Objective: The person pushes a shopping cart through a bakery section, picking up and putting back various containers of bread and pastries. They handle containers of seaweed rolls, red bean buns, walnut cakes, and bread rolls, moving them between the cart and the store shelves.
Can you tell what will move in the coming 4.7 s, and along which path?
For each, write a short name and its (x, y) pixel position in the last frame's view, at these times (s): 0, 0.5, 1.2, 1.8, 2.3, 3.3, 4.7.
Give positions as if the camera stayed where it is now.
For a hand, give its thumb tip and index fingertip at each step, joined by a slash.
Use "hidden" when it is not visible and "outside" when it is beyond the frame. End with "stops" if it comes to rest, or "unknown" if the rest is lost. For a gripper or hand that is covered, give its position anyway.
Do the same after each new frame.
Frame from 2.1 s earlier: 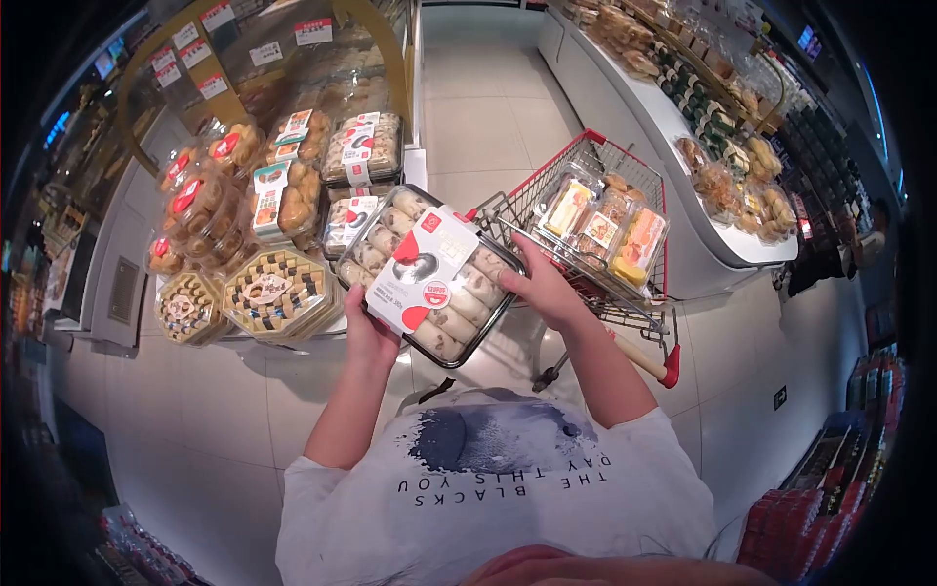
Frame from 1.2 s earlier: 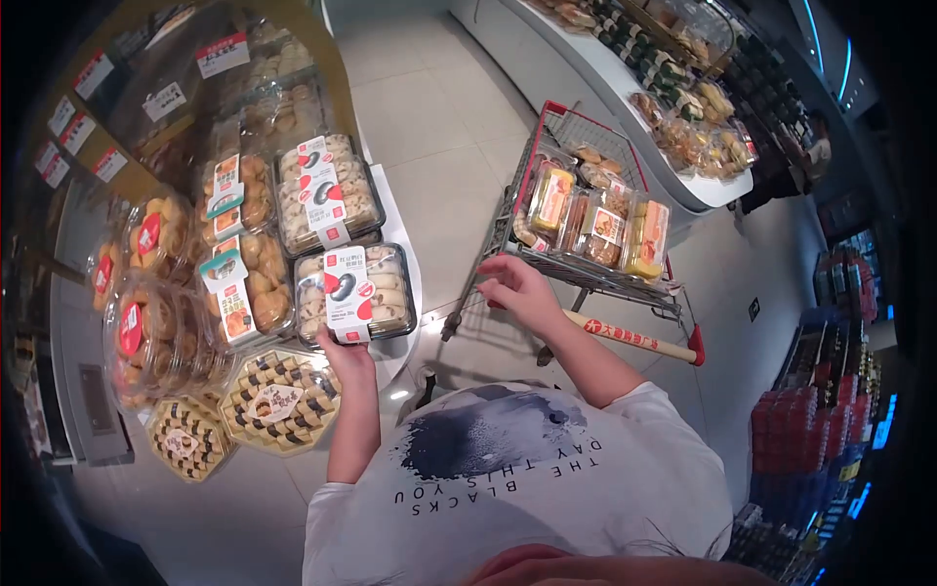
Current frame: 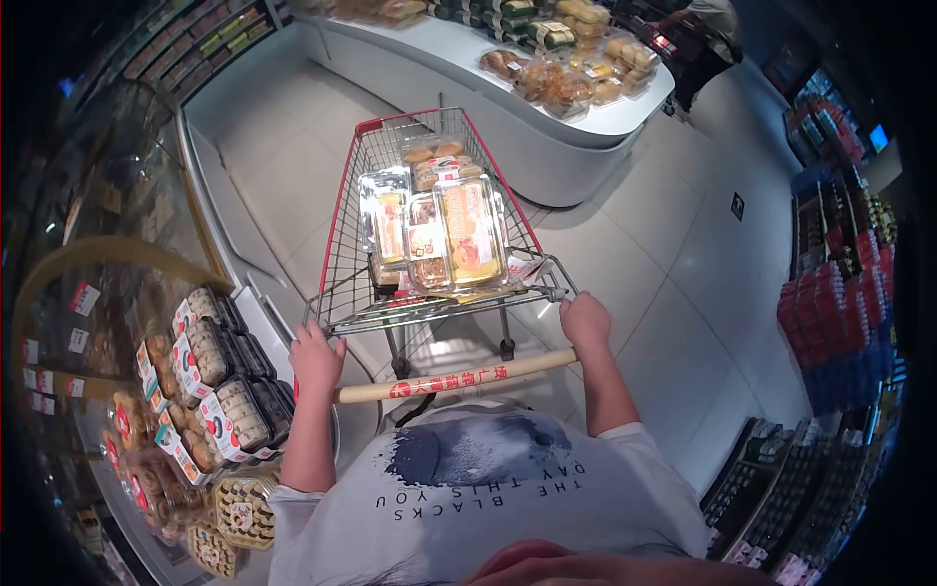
shopping cart with red trim: (429, 227) (407, 192) (361, 135) (317, 104) (292, 91) (286, 58) (277, 91)
black tray of red bean buns: (444, 171) (444, 171) (444, 171) (444, 171) (444, 171) (444, 171) (298, 127)
left hand: (341, 343)/(312, 323) (329, 298)/(306, 278) (309, 212)/(288, 202) (284, 164)/(265, 162) (255, 146)/(242, 144) (321, 65)/(310, 70) (293, 77)/(292, 87)
right hand: (568, 301)/(580, 307) (539, 227)/(549, 232) (473, 124)/(485, 129) (405, 76)/(414, 76) (359, 66)/(370, 63) (398, 55)/(401, 63) (358, 31)/(359, 34)

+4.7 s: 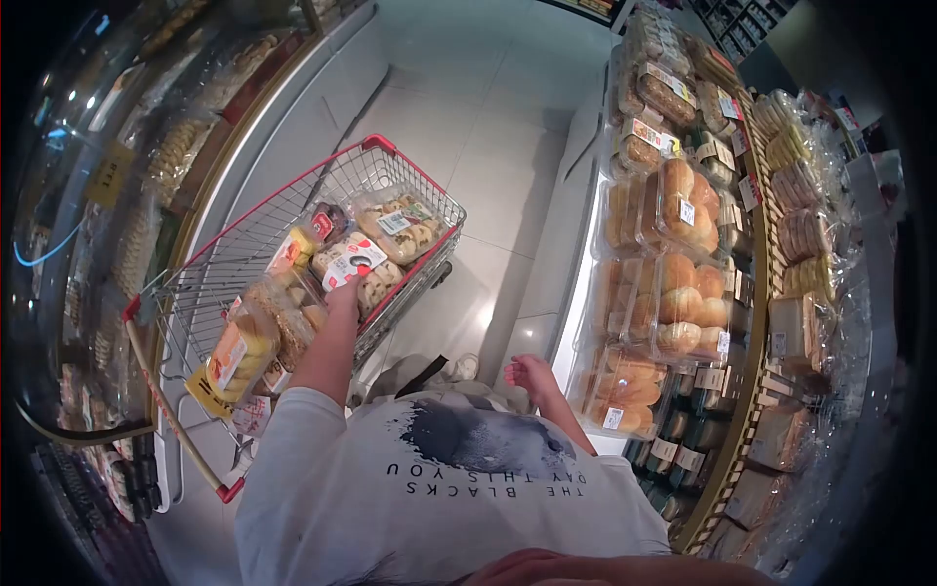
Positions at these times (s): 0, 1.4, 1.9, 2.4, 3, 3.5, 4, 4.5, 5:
shopping cart with red trim: (300, 293) (303, 288) (217, 308) stops
black tray of red bean buns: (356, 271) (345, 262) (289, 270) (233, 400) (263, 549) (270, 579) outside (230, 561) (166, 514)
left hand: (355, 277)/(342, 289) (354, 258)/(310, 273) (288, 295)/(258, 313) (250, 474)/(212, 480) outside outside outside outside (161, 537)/(162, 530)
right hand: (518, 358)/(513, 360) (404, 222)/(403, 230) (319, 230)/(300, 229) (272, 388)/(237, 364) (247, 557)/(227, 535) outside/(235, 581) outside/(231, 584) (190, 548)/(183, 536) (147, 496)/(147, 490)

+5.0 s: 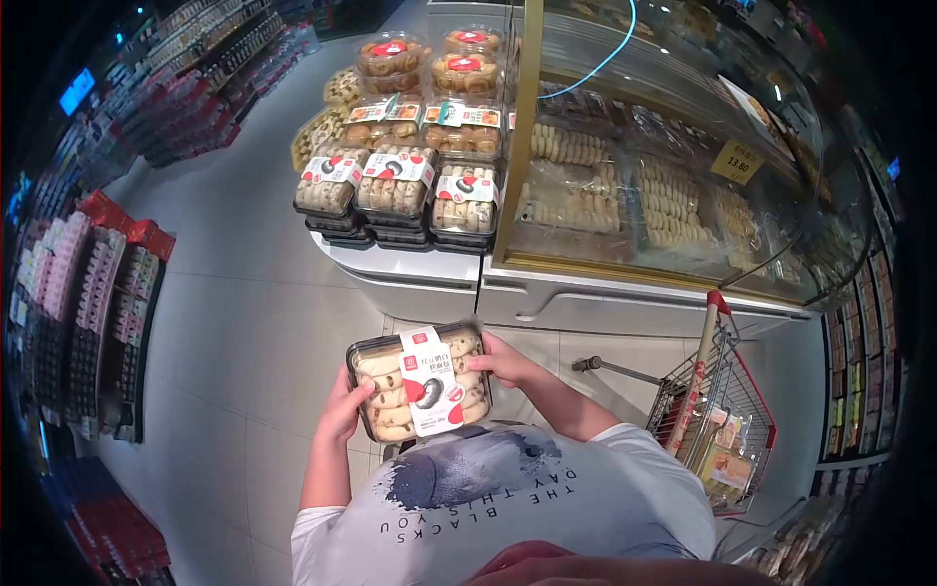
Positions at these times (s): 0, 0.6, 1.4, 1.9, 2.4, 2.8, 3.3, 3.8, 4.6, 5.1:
shopping cart with red trim: (713, 425) (713, 425) (713, 425) (713, 425) (727, 451) (721, 475) (695, 520) (673, 549) (657, 544) (635, 526)
black tray of red bean buns: (422, 382) (460, 181) (467, 173) (475, 181) stops
walnut cake box with red label: (730, 447) (730, 447) (730, 447) (730, 447) (730, 447) (730, 447) (730, 447) (730, 447) (730, 447) (654, 470)
left hand: (371, 384)/(363, 357) (399, 170)/(394, 148) (413, 183)/(411, 158) (454, 223)/(462, 191) (604, 432)/(628, 416) (620, 420)/(643, 403) (625, 468)/(655, 461) (585, 482)/(612, 479) (666, 505)/(681, 503) (666, 467)/(662, 460)
right hand: (466, 363)/(452, 337) (485, 204)/(475, 200) (479, 185)/(476, 209) (547, 325)/(540, 331) (681, 472)/(682, 460) (649, 530)/(653, 518) outside outside outside outside

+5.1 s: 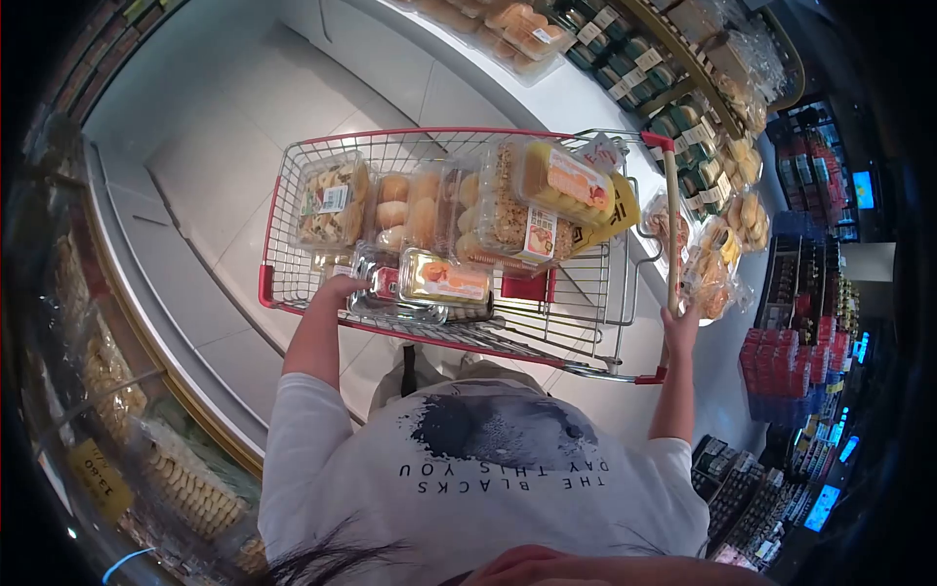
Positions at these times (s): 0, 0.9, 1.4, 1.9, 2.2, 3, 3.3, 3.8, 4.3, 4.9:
walnut cake box with red label: (378, 278) (387, 285) (387, 298) (383, 319) (369, 354) (424, 584) outside outside outside outside
yellow cake box with orange label: (447, 280) (444, 283) (442, 297) (432, 297) (424, 298) hidden hidden hidden hidden hidden
left hand: (372, 286)/(363, 285) (379, 291)/(360, 268) (382, 306)/(341, 284) (381, 330)/(326, 323) (358, 381)/(303, 389) outside outside outside outside outside
right hand: (667, 309)/(691, 299) (465, 285)/(477, 286) (469, 290)/(475, 293) (455, 297)/(451, 301) (446, 304)/(444, 306) outside/(375, 568) outside outside outside outside

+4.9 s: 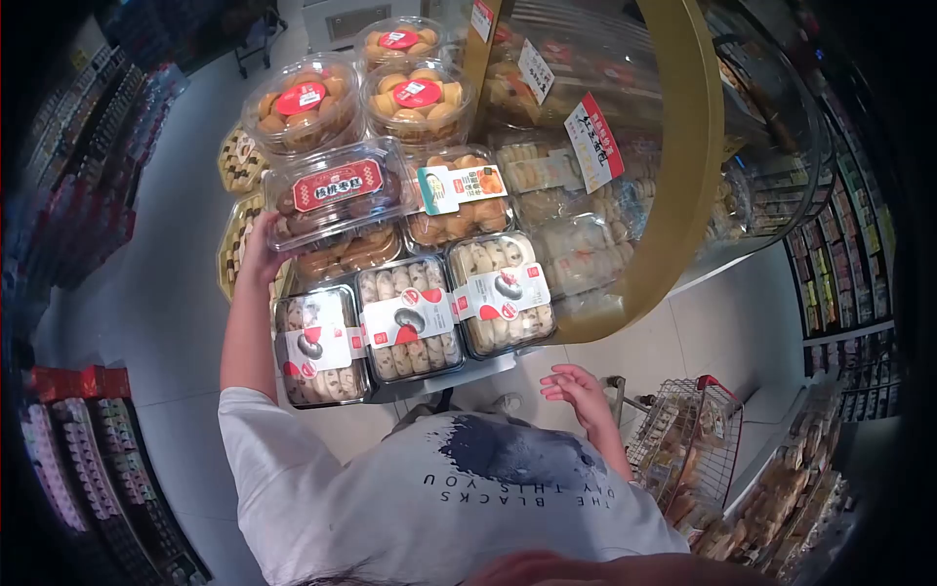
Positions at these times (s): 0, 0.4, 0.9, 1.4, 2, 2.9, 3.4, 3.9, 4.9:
shopping cart with red trim: (685, 447) (685, 447) (685, 447) (685, 447) (709, 489) (704, 493) (715, 498) (705, 508) (706, 552)
left hand: (272, 212)/(288, 210) (266, 194)/(241, 195) (686, 440)/(702, 426) (715, 441)/(719, 431) (713, 420)/(693, 423) (701, 443)/(700, 436) (704, 438)/(701, 433) (703, 439)/(699, 434) (729, 536)/(725, 515)
right hand: (562, 379)/(554, 369) (597, 403)/(590, 396) (691, 496)/(686, 493) (690, 531)/(687, 527) (696, 525)/(694, 525) outside stops

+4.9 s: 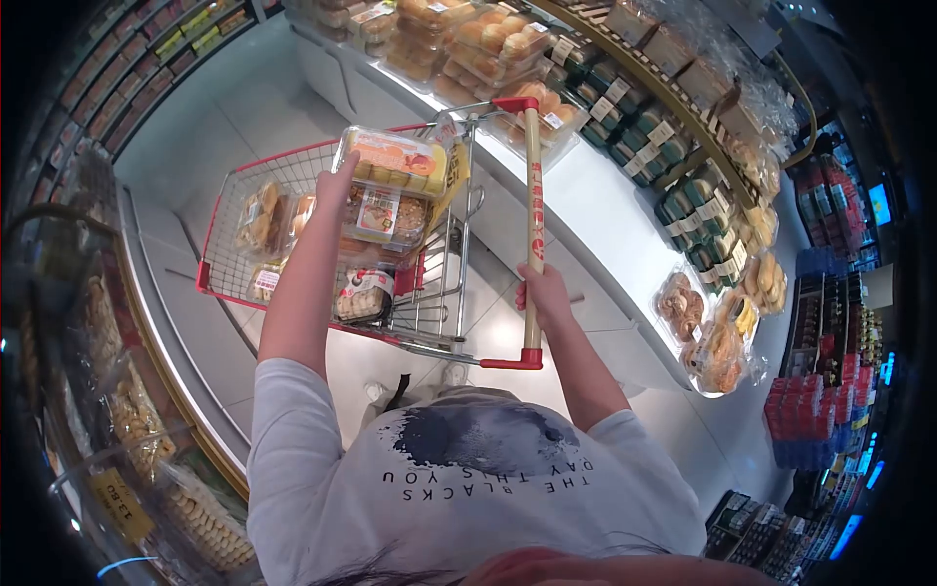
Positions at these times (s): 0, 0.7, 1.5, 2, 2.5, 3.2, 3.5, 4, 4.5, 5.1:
shopping cart with red trim: (359, 234) (345, 240) (336, 233) (339, 223) (340, 215) (353, 234) (363, 252) (259, 180) (216, 154) (177, 140)
yellow cake box with orange label: (392, 161) (294, 176) (237, 259) (242, 253) (242, 253) hidden hidden hidden hidden hidden
clear box of multigrain bread: (384, 217) (384, 217) (384, 217) (384, 217) (375, 191) (300, 201) (233, 240) (190, 245) (170, 234) (216, 151)
left hand: (358, 155)/(336, 175) (255, 192)/(252, 198) (220, 259)/(214, 262) (256, 244)/(240, 226) (343, 207)/(322, 199) (256, 240)/(253, 234) (199, 309)/(207, 294) (164, 327)/(176, 312) (168, 323)/(179, 299) (186, 216)/(185, 210)
right hand: (521, 266)/(525, 274) (519, 264)/(523, 273) (520, 263)/(525, 272) (517, 262)/(525, 270) (514, 256)/(515, 266) (509, 265)/(513, 280) (476, 294)/(479, 300) (402, 216)/(404, 182) (330, 163)/(319, 158) (302, 166)/(279, 143)

